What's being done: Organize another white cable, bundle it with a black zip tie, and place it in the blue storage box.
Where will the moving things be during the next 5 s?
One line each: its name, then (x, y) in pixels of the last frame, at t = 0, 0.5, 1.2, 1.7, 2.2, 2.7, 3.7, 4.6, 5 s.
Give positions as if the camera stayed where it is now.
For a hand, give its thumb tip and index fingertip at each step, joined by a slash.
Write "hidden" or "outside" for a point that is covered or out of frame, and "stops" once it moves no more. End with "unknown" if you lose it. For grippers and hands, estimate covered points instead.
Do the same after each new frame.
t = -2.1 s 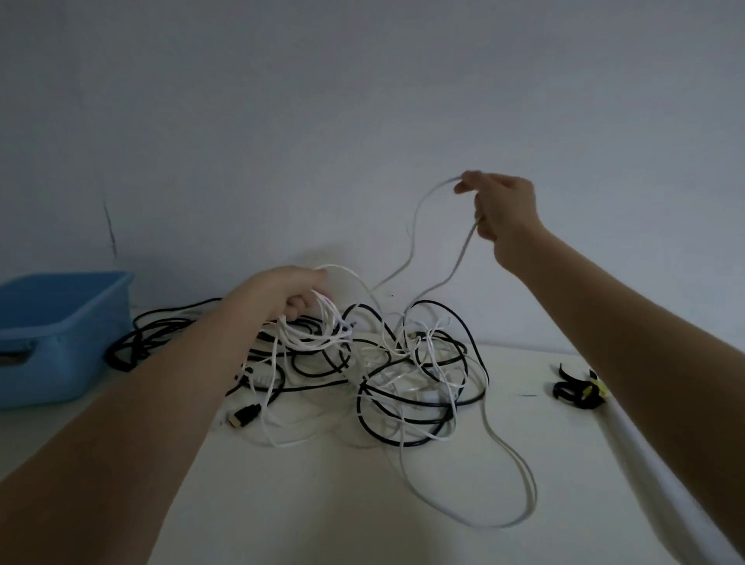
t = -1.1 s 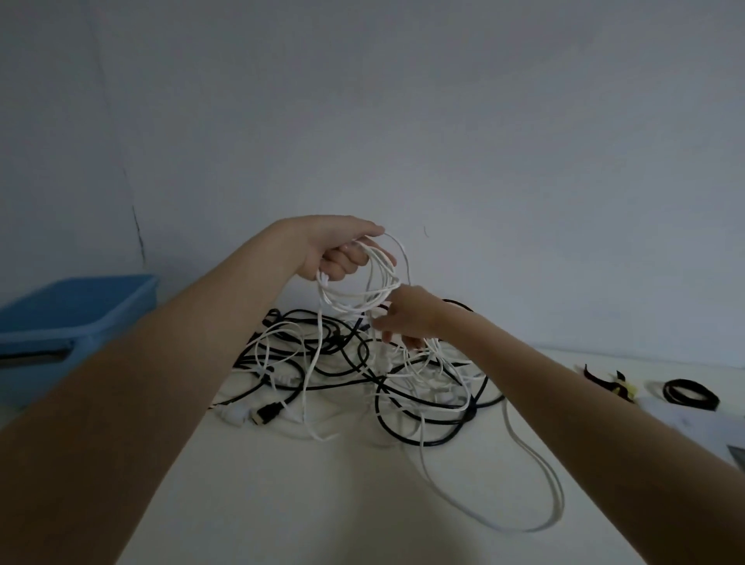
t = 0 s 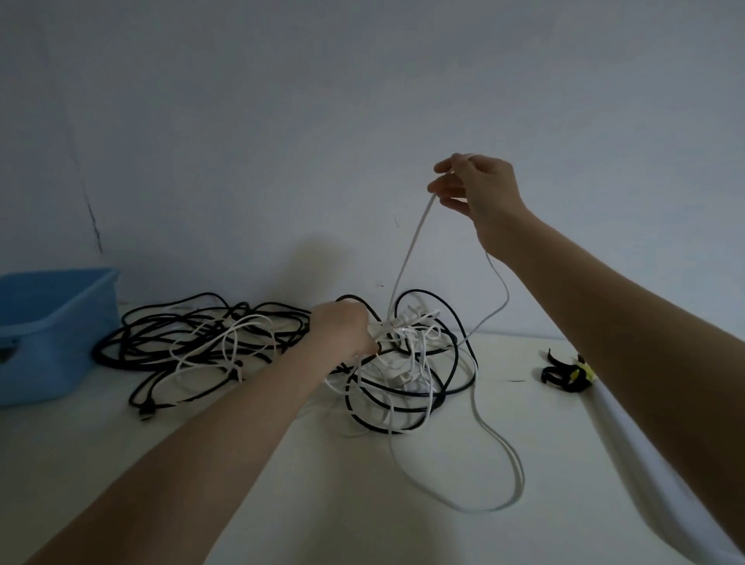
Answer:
white power cable with plug: (390, 338) (339, 281) (355, 254) (337, 258) (367, 259) (336, 256) (326, 231) (366, 252) (409, 264)
left hand: (376, 342)/(354, 335) (366, 252)/(350, 254) (407, 198)/(391, 227) (388, 221)/(357, 239) (368, 196)/(378, 234) (348, 215)/(354, 221) (304, 202)/(307, 195) (379, 215)/(383, 225) (377, 286)/(381, 281)
right hand: (455, 159)/(438, 173) (492, 260)/(487, 267) (381, 244)/(372, 245) (468, 164)/(462, 187) (473, 154)/(449, 196) (466, 263)/(431, 263) (426, 196)/(427, 233) (409, 218)/(401, 230) (493, 123)/(474, 129)

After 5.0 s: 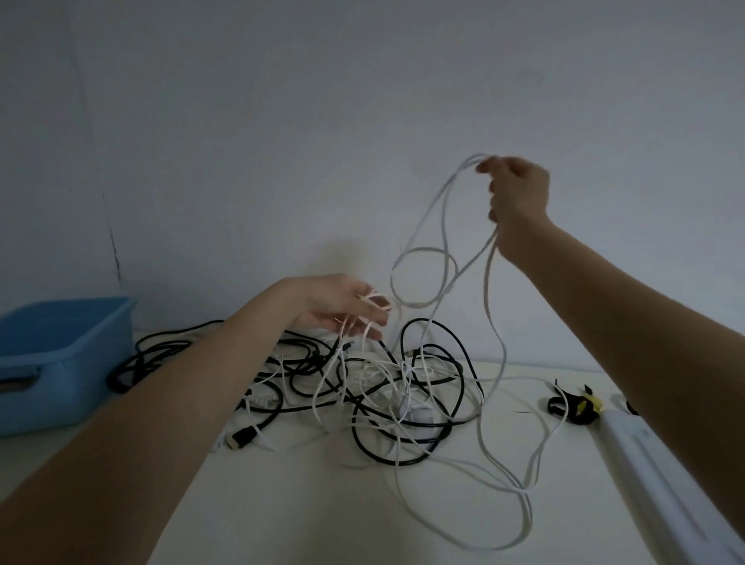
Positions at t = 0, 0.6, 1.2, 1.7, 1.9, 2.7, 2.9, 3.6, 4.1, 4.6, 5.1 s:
white power cable with plug: (413, 297) (306, 320) (382, 289) (407, 301) (368, 305) (414, 303) (380, 284) (368, 304) (373, 255) (358, 285) (347, 297)
left hand: (383, 318)/(387, 312) (312, 271)/(310, 277) (381, 218)/(391, 233) (408, 264)/(406, 281) (367, 240)/(365, 254) (407, 192)/(430, 199) (354, 188)/(375, 195) (395, 257)/(417, 280) (393, 188)/(444, 179) (363, 217)/(368, 223) (346, 237)/(365, 244)
right hand: (491, 167)/(473, 173) (386, 294)/(379, 270) (412, 258)/(411, 258) (427, 264)/(420, 259) (466, 242)/(459, 246) (399, 302)/(404, 329) (413, 343)/(423, 344) (382, 269)/(416, 278) (426, 247)/(451, 281) (371, 325)/(373, 337) (386, 268)/(391, 286)

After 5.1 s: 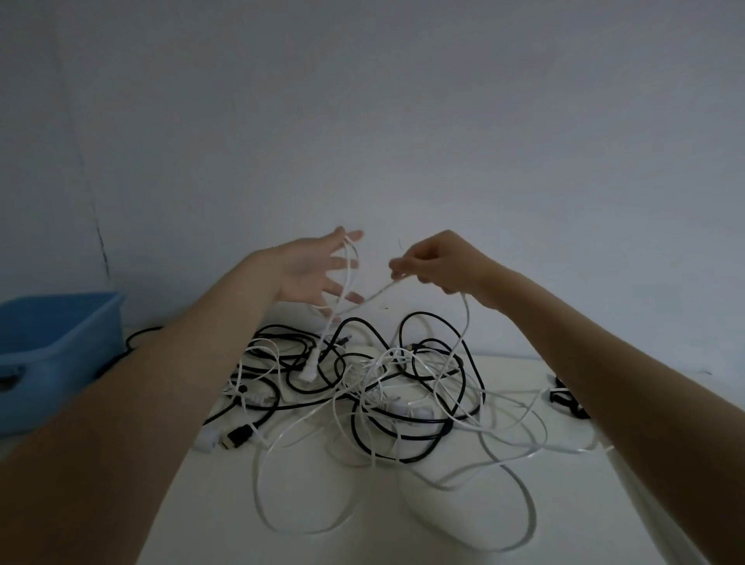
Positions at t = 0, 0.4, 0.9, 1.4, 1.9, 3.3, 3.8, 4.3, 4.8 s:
white power cable with plug: (347, 291) (390, 306) (383, 300) (379, 272) (371, 267) (358, 292) (378, 275) (326, 249) (371, 296)
black coiled cable tie: (566, 401) (566, 401) (566, 401) (566, 401) (566, 401) (539, 402) (531, 402) (511, 410) (499, 408)
left hand: (345, 228)/(364, 236) (411, 244)/(427, 284) (411, 262)/(409, 287) (361, 219)/(359, 240) (368, 224)/(358, 239) (381, 254)/(404, 254) (389, 218)/(432, 239) (330, 187)/(332, 195) (396, 252)/(423, 278)
right hand: (387, 261)/(392, 280) (386, 258)/(389, 280) (429, 266)/(434, 273) (423, 241)/(409, 264) (453, 233)/(451, 250) (394, 268)/(389, 268) (423, 226)/(425, 258) (388, 322)/(388, 329) (406, 258)/(417, 267)

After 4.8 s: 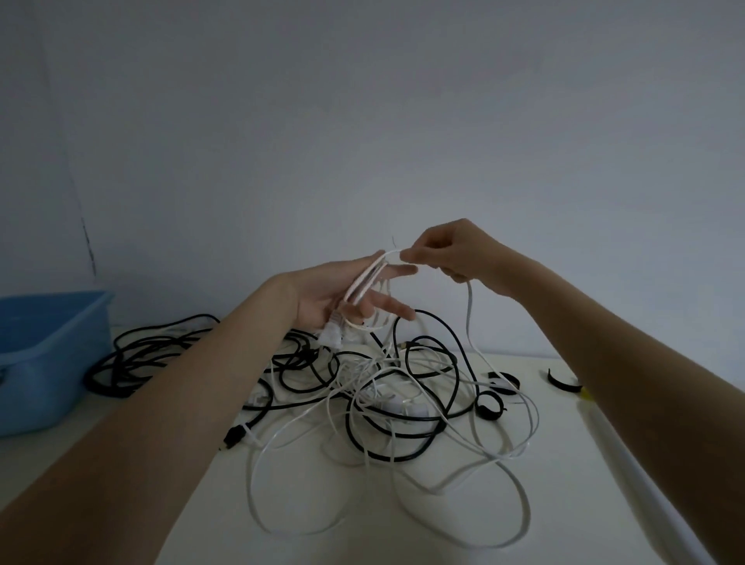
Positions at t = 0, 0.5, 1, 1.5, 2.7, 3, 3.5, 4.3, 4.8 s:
white power cable with plug: (364, 294) (373, 299) (388, 283) (396, 253) (369, 304) (356, 290) (369, 305) (327, 231) (370, 309)
left hand: (389, 250)/(416, 276) (393, 256)/(390, 275) (392, 230)/(396, 262) (393, 196)/(410, 230) (391, 251)/(405, 285) (368, 243)/(363, 265) (393, 256)/(393, 278) (310, 172)/(322, 179) (396, 250)/(417, 274)
right hand: (400, 256)/(410, 264) (395, 295)/(395, 299) (406, 274)/(415, 272) (407, 261)/(415, 255) (378, 296)/(398, 293) (427, 248)/(432, 260) (392, 258)/(398, 262) (396, 311)/(416, 340) (384, 264)/(417, 273)

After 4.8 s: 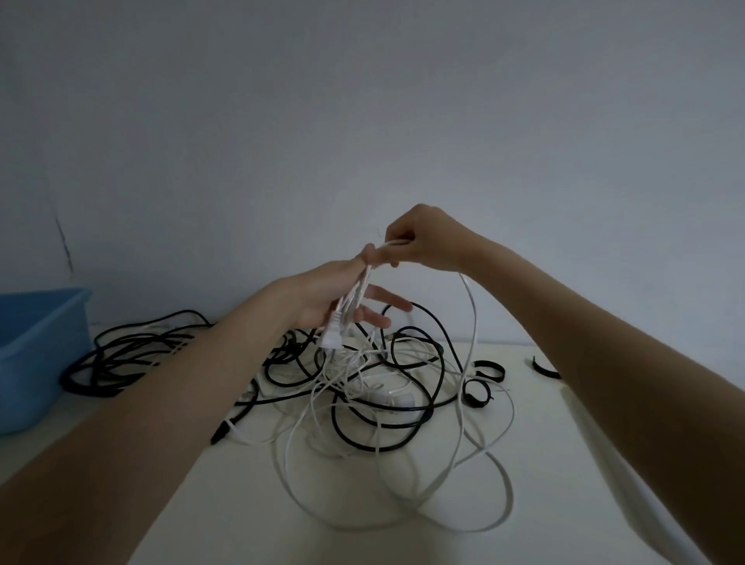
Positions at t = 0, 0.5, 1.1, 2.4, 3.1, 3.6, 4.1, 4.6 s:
white power cable with plug: (353, 301) (378, 271) (358, 230) (376, 273) (393, 270) (347, 236) (363, 289) (367, 253)
left hand: (378, 240)/(400, 264) (397, 218)/(418, 252) (356, 167)/(382, 180) (377, 214)/(373, 256) (393, 217)/(389, 248) (333, 185)/(345, 200) (387, 251)/(409, 280) (369, 198)/(403, 232)
right hand: (366, 255)/(399, 263) (399, 209)/(377, 263) (382, 276)/(378, 314) (381, 228)/(381, 261) (402, 214)/(411, 249) (394, 322)/(390, 313) (366, 299)/(404, 282) (394, 214)/(386, 263)

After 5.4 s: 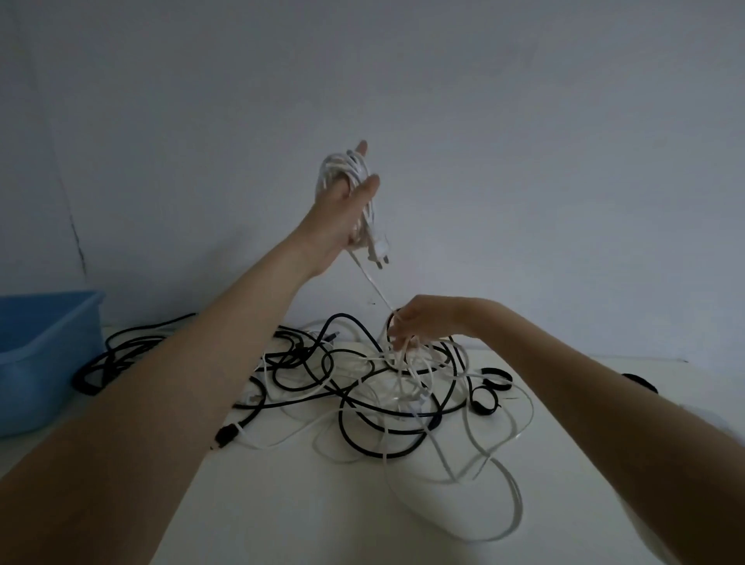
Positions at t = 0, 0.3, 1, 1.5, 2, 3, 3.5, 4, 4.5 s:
white power cable with plug: (349, 198) (335, 194) (280, 221) (322, 235) (275, 198) (292, 155) (244, 178) (285, 183) (337, 224)
black coiled cable tie: (483, 401) (483, 401) (483, 401) (483, 401) (483, 401) (489, 404) (502, 436) (500, 465) (500, 465)
left hand: (377, 178)/(366, 141) (373, 204)/(373, 164) (310, 213)/(317, 234) (352, 212)/(353, 228) (285, 174)/(289, 177) (293, 115)/(295, 118) (251, 146)/(254, 151) (303, 148)/(309, 155) (364, 199)/(367, 208)
right hand: (386, 329)/(394, 346) (406, 296)/(399, 302) (417, 247)/(414, 269) (374, 266)/(366, 259) (413, 326)/(446, 357) (382, 299)/(404, 318) (406, 261)/(392, 270) (406, 314)/(397, 303) (358, 270)/(357, 272)

